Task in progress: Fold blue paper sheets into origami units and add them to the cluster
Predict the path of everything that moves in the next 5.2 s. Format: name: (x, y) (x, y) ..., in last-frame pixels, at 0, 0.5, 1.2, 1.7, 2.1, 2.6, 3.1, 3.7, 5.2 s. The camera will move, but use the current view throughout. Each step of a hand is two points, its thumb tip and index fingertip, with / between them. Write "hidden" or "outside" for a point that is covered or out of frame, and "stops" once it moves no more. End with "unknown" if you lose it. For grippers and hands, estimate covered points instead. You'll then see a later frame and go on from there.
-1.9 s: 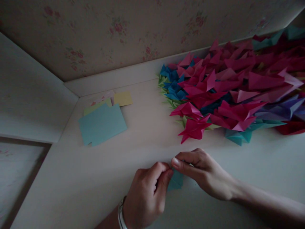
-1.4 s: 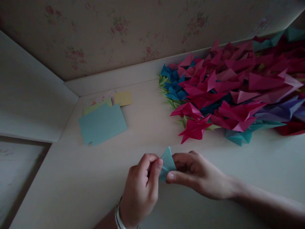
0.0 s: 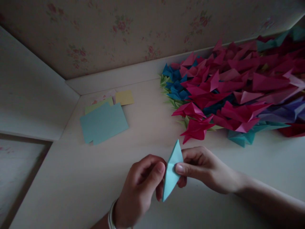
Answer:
light blue origami boat: (173, 170) (173, 179) (170, 177) (166, 164) (170, 164) (173, 177) (168, 176) (172, 161) (164, 156)
left hand: (164, 163)/(172, 177) (167, 169)/(173, 175) (170, 180)/(173, 160) (162, 169)/(170, 148) (158, 166)/(173, 158) (162, 159)/(165, 151) (160, 157)/(162, 153) (162, 163)/(164, 159) (154, 155)/(156, 150)
right hand: (174, 166)/(174, 179) (176, 181)/(179, 190) (172, 179)/(168, 162) (169, 176)/(169, 164) (181, 163)/(166, 155) (185, 171)/(166, 166) (178, 172)/(160, 167) (179, 163)/(170, 159) (175, 156)/(176, 160)

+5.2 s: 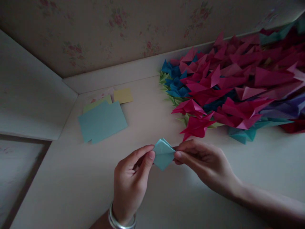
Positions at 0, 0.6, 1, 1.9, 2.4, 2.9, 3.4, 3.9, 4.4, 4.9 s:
light blue origami boat: (163, 154) (165, 154) (166, 156) (178, 174) (167, 158) (172, 166) (173, 173) (172, 162) (170, 156) (169, 160)
left hand: (153, 154)/(155, 148) (154, 155)/(155, 149) (159, 155)/(162, 146) (165, 172)/(175, 161) (166, 159)/(169, 165) (165, 165)/(176, 163) (162, 167)/(169, 160) (156, 155)/(162, 157) (166, 165)/(171, 156) (164, 162)/(173, 160)
right hand: (175, 154)/(176, 158) (176, 153)/(174, 156) (173, 152)/(171, 149) (172, 152)/(172, 157) (174, 160)/(173, 169) (179, 163)/(170, 169) (185, 165)/(178, 165) (179, 166)/(172, 162) (174, 154)/(172, 160) (174, 158)/(169, 160)

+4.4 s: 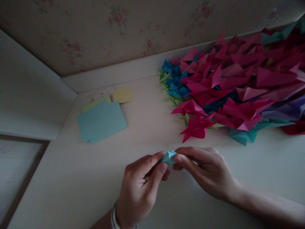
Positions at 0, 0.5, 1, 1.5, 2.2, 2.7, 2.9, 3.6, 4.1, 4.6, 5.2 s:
light blue origami boat: (169, 158) (169, 161) (165, 162) (164, 166) (166, 160) (173, 162) (173, 162) (169, 164) (171, 158) (170, 160) (169, 161)
left hand: (165, 166)/(171, 157) (164, 164)/(173, 161) (169, 165)/(172, 156) (161, 157)/(167, 159) (160, 156)/(164, 167) (169, 164)/(171, 175) (166, 161)/(169, 177) (163, 160)/(164, 178) (158, 161)/(161, 156) (161, 162)/(165, 158) (157, 158)/(162, 162)
right hand: (174, 156)/(171, 162) (174, 159)/(169, 162) (173, 163)/(166, 165) (165, 165)/(173, 184) (171, 158)/(183, 181) (164, 171)/(179, 189) (165, 170)/(175, 188) (170, 168)/(184, 189) (172, 169)/(173, 176) (177, 161)/(170, 160) (175, 161)/(171, 159)

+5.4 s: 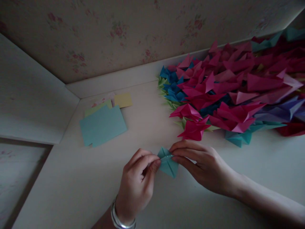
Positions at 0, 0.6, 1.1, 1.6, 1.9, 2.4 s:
light blue origami boat: (167, 162) (167, 154) (166, 152) (163, 146) stops
left hand: (157, 160)/(162, 165) (157, 160)/(161, 160) (154, 154)/(156, 158) (149, 150)/(150, 154) (152, 151)/(153, 151) (153, 152)/(155, 152)
right hand: (174, 156)/(169, 159) (177, 148)/(174, 152) (178, 148)/(176, 150) (177, 146)/(174, 152) (179, 141)/(177, 153) (183, 138)/(180, 145)

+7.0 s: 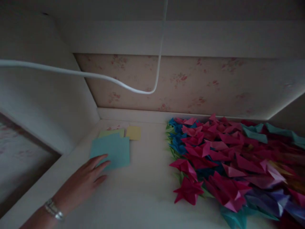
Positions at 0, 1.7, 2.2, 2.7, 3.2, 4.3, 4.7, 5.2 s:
light blue paper sheet: (113, 153) (119, 156) (161, 207) (163, 215) (164, 200) (158, 208) (160, 212) (157, 223)
left hand: (107, 174)/(112, 165) (106, 165)/(108, 161) (134, 188)/(135, 181) (143, 211)/(148, 204) (137, 203)/(142, 203) (147, 206)/(147, 197) (149, 210)/(156, 198) (152, 214)/(161, 201)

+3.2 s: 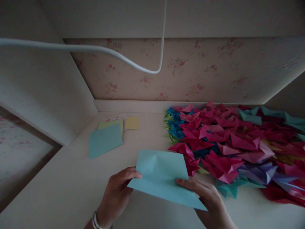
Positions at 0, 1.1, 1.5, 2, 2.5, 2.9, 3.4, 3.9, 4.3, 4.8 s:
light blue paper sheet: (163, 176) (158, 184) (160, 187) (157, 195) (156, 198) (157, 200) (161, 197) (159, 194) (168, 186) (170, 188)
left hand: (139, 180)/(143, 179) (148, 182)/(148, 176) (149, 185)/(157, 176) (153, 188)/(161, 177) (150, 188)/(161, 177) (154, 191)/(161, 175) (152, 191)/(160, 174) (147, 190)/(155, 173) (154, 187)/(160, 165) (156, 188)/(162, 167)
right hand: (183, 189)/(174, 184) (177, 177)/(174, 166) (175, 178)/(172, 166) (171, 182)/(167, 168) (168, 186)/(163, 171) (167, 185)/(164, 170) (174, 175)/(172, 170) (177, 172)/(175, 168) (168, 174)/(165, 176) (183, 165)/(178, 178)

